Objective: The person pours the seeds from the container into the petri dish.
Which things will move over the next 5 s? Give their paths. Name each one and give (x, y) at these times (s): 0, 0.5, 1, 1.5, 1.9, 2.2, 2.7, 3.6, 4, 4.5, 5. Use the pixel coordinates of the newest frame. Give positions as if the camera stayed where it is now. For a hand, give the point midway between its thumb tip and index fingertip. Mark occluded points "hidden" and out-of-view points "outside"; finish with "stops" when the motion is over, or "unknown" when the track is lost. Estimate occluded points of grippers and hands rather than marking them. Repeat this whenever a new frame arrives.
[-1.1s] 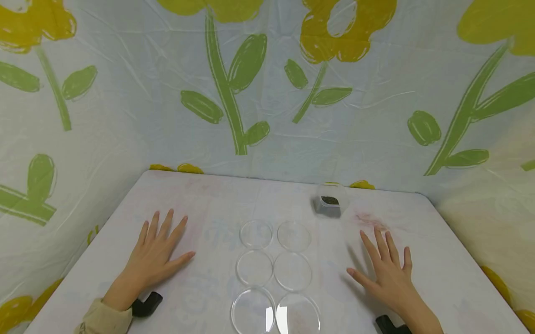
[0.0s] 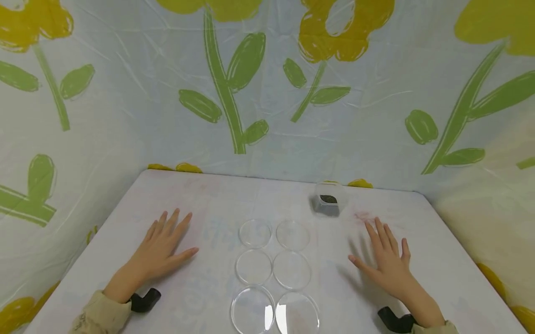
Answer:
clear plastic seed container: (329, 199) (329, 199) (329, 199) (329, 199) (329, 198) (329, 195) (315, 187) (282, 193) (278, 197) (276, 200) (275, 203)
left hand: (203, 232) (225, 223) (248, 220) (256, 223) (258, 229) stops
right hand: (366, 238) (364, 213) (351, 199) (343, 195) (338, 197) (337, 195) (323, 187) (293, 195) (289, 198) (286, 199) (284, 203)

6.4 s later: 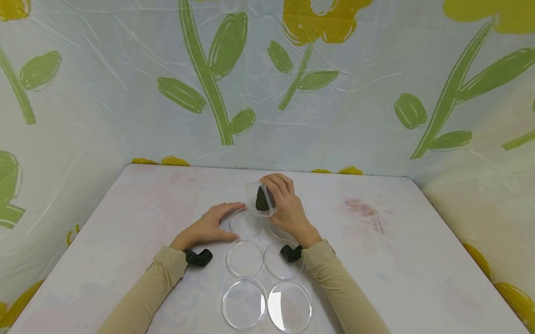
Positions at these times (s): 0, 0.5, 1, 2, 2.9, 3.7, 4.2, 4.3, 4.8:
clear plastic seed container: (262, 199) (261, 200) (260, 200) (260, 199) (259, 199) (262, 197) (270, 190) (273, 188) (292, 185)
right hand: (274, 193) (279, 193) (280, 193) (279, 193) (279, 193) (277, 191) (278, 189) (281, 187) (299, 183)

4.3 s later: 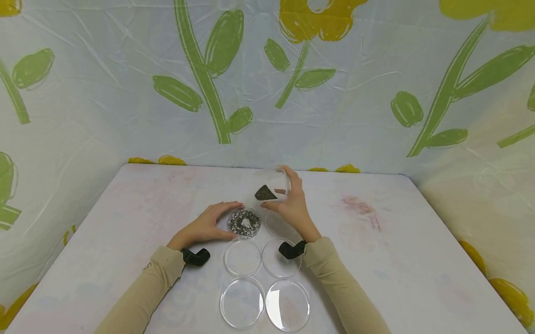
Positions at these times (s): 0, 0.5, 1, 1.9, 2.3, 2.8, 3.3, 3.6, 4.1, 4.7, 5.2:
clear plastic seed container: (271, 186) (289, 184) (302, 186) stops
right hand: (278, 186) (297, 182) (310, 184) (317, 188) (327, 199) (306, 216) (303, 222) (299, 223) (293, 224) stops

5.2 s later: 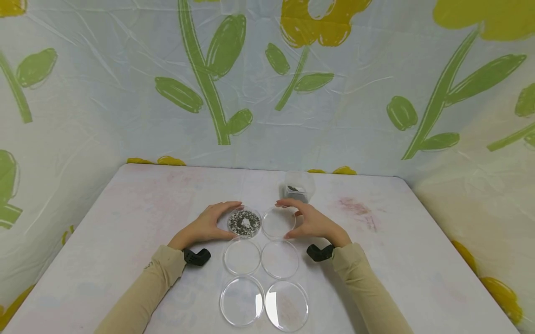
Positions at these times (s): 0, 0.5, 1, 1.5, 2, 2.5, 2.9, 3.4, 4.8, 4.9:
clear petri dish lid: (278, 223) (276, 219) (269, 213) (256, 210) (244, 215) (238, 217) (238, 218) (239, 219) (244, 221) (244, 221)
left hand: (248, 220) (248, 220) (248, 219) (248, 219) (246, 218) (245, 216) (245, 216) (246, 217) (229, 249) (230, 251)
right hand: (290, 220) (287, 215) (278, 208) (264, 206) (251, 210) (244, 214) (242, 217) (242, 218) (325, 177) (325, 181)

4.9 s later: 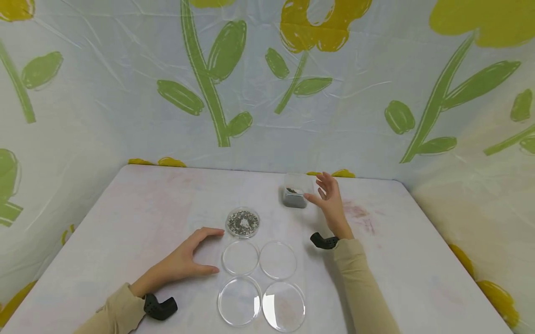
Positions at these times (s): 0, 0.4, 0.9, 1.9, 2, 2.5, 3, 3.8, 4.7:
clear plastic seed container: (297, 191) (297, 191) (297, 191) (300, 190) (299, 190) (291, 193) (277, 205) (263, 221) (258, 225)
left hand: (229, 251) (238, 253) stops
right hand: (323, 183) (316, 190) (314, 192) (312, 189) (312, 188) (304, 192) (292, 207) (277, 217) (270, 223)

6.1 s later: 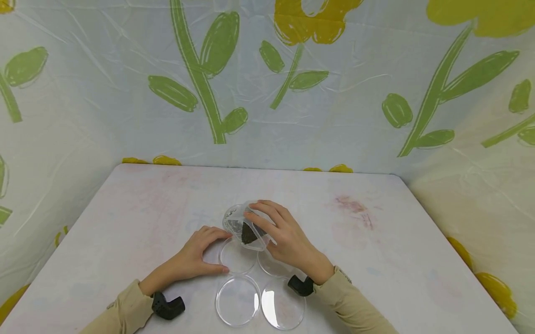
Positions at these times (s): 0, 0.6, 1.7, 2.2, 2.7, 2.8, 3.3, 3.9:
clear plastic seed container: (252, 228) (252, 229) (251, 230) (253, 227) (253, 226) (253, 226) (255, 223) (267, 213)
right hand: (267, 222) (267, 223) (268, 222) (269, 220) (270, 219) (270, 219) (270, 219) (280, 210)

